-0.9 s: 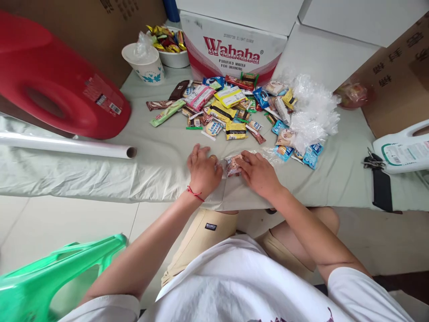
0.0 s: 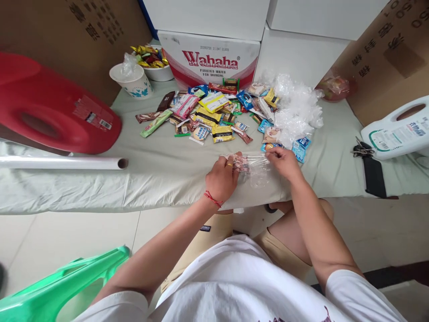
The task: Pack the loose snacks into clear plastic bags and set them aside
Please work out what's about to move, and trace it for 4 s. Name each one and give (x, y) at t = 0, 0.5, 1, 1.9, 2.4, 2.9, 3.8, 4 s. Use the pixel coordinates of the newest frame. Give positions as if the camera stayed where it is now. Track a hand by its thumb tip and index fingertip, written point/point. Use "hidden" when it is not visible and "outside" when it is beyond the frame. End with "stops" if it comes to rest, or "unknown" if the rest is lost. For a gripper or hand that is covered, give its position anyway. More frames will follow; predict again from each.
brown snack packets in clear wrap: (241, 164) (245, 165) (243, 165) (223, 165) (288, 150) (329, 138) stops
clear plastic wrap sheet: hidden hidden hidden hidden hidden hidden (287, 137) (228, 191)
left hand: (236, 169)/(233, 158) (239, 165)/(236, 162) (240, 166)/(238, 159) (220, 159)/(223, 156) (190, 172)/(191, 169) (188, 183)/(191, 181) (190, 184)/(191, 183) (231, 190)/(238, 193)
right hand: (267, 153)/(266, 154) (272, 165)/(271, 167) (261, 168)/(262, 170) (221, 178)/(226, 157) (297, 149)/(304, 144) (337, 133)/(339, 138) (291, 139)/(295, 145) (241, 193)/(242, 196)

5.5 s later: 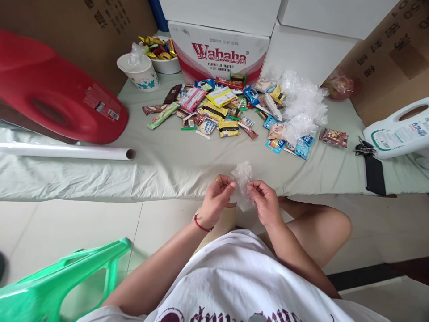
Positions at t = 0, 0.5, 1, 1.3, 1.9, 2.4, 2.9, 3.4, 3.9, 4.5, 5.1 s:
clear plastic wrap sheet: (242, 183) (247, 189) (244, 185) (245, 188) (245, 194) (247, 191) (241, 175) (247, 175) (242, 175) (242, 191) (232, 156)
left hand: (237, 182)/(231, 183) (242, 175)/(242, 182) (230, 168)/(227, 179) (228, 165)/(223, 181) (233, 173)/(230, 168) (233, 177)/(234, 178) (210, 157)/(210, 159) (231, 174)/(234, 173) (279, 190)/(270, 185) (200, 178)/(196, 187) (202, 136)/(197, 136)
right hand: (248, 186)/(247, 189) (250, 189)/(251, 190) (263, 186)/(262, 187) (264, 187)/(267, 179) (253, 182)/(252, 183) (261, 178)/(260, 182) (272, 157)/(273, 159) (283, 180)/(285, 177) (275, 183)/(275, 184) (292, 178)/(293, 180) (274, 121)/(278, 123)

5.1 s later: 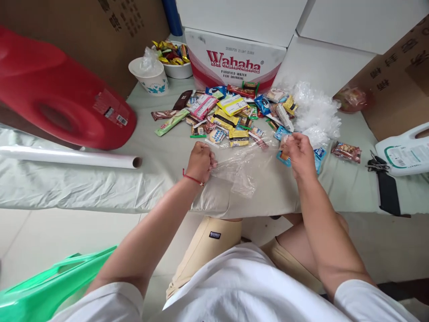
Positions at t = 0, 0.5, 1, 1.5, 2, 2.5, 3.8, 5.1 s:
clear plastic wrap sheet: (241, 167) (231, 172) (226, 176) (227, 174) (234, 177) (235, 184) (244, 183) (244, 183)
yellow snack packet with black stripe: (239, 138) (239, 138) (239, 138) (239, 138) (239, 138) (239, 138) (239, 138) (241, 176)
left hand: (212, 146)/(207, 147) (200, 146)/(196, 146) (207, 146)/(197, 148) (175, 137)/(166, 141) (218, 185)/(205, 183) (179, 199)/(170, 191) (225, 168)/(228, 152) (224, 164)/(228, 150)
right hand: (289, 135)/(291, 136) (270, 152)/(273, 157) (242, 171)/(243, 174) (259, 170)/(262, 174) (264, 175)/(267, 177) (275, 184)/(276, 186) (251, 143)/(247, 128) (227, 131)/(226, 112)

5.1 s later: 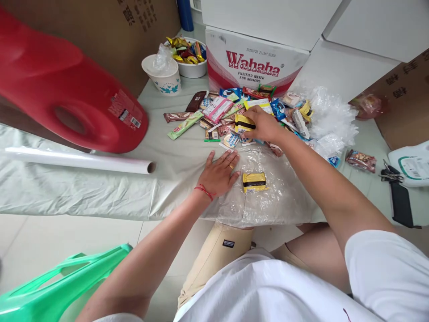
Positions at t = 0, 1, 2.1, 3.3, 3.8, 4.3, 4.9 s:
clear plastic wrap sheet: (258, 190) (258, 190) (252, 198) (249, 188) (249, 182) (260, 185) (273, 190)
yellow snack packet with black stripe: (245, 123) (260, 177) (259, 179) (254, 178) (259, 181) (253, 183) (264, 179)
left hand: (239, 171)/(242, 156) (232, 165)/(234, 150) (209, 201)/(221, 201) (246, 204)/(235, 176) (221, 168)/(216, 167) (240, 168)/(236, 171) (258, 190)/(263, 176)
right hand: (242, 136)/(242, 116) (257, 183)/(255, 160) (291, 191)/(276, 181) (261, 169)/(258, 171) (269, 172)/(263, 165) (257, 186)/(247, 175) (281, 186)/(281, 186)

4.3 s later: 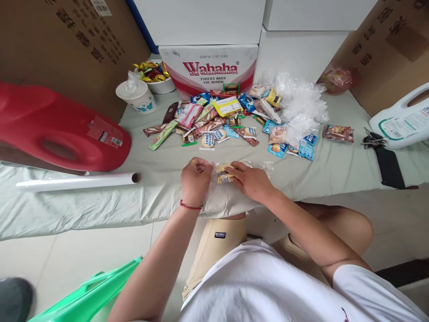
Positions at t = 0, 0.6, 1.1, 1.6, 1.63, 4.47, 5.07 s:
clear plastic wrap sheet: (231, 174) (246, 177) (227, 168) (256, 168) (259, 170) (341, 107) (341, 107)
yellow snack packet with black stripe: (226, 177) (235, 172) (227, 168) (256, 168) (259, 170) (341, 107) (341, 107)
yellow snack packet with black stripe: (226, 174) (234, 168) (227, 167) (257, 165) (261, 167) (341, 107) (341, 107)
clear plastic wrap sheet: hidden hidden hidden hidden hidden (315, 129) (252, 177)
left hand: (212, 164)/(210, 167) (236, 181)/(239, 167) (220, 182)/(228, 178) (252, 184)/(257, 171) (259, 188)/(263, 172) (211, 183)/(207, 182) (251, 177)/(245, 176)
right hand: (232, 177)/(224, 169) (258, 173)/(260, 174) (230, 160)/(227, 162) (259, 171)/(259, 165) (264, 172)/(264, 167) (329, 127)/(328, 132) (325, 110)/(325, 107)

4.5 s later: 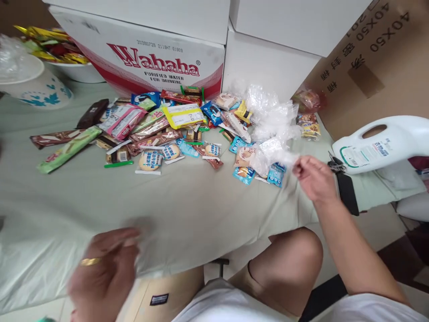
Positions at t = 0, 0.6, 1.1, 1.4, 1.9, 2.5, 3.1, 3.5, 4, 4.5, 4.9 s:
clear plastic wrap sheet: (285, 159) (204, 224) (193, 228) (204, 232) (221, 227) (215, 229) (220, 234) (235, 236) (231, 233) (230, 250) (231, 229)
small crumpled clear plastic piece: hidden hidden (319, 127) (239, 158) (225, 157) stops
left hand: (140, 236)/(136, 231) (200, 229)/(197, 218) (192, 223)/(185, 228) (201, 230)/(196, 230) (226, 241)/(218, 233) (197, 227)/(188, 233) (213, 245)/(206, 238) (222, 251)/(213, 245) (214, 243)/(211, 246) (223, 252)/(216, 250) (187, 221)/(182, 228)
right hand: (300, 160)/(298, 165) (296, 133)/(296, 130) (330, 131)/(325, 125) (245, 163)/(242, 162) (228, 224)/(228, 223) (254, 225)/(251, 222) (241, 242)/(238, 243) (262, 244)/(254, 218) (230, 260)/(221, 258) (245, 233)/(244, 226) (277, 220)/(275, 218)

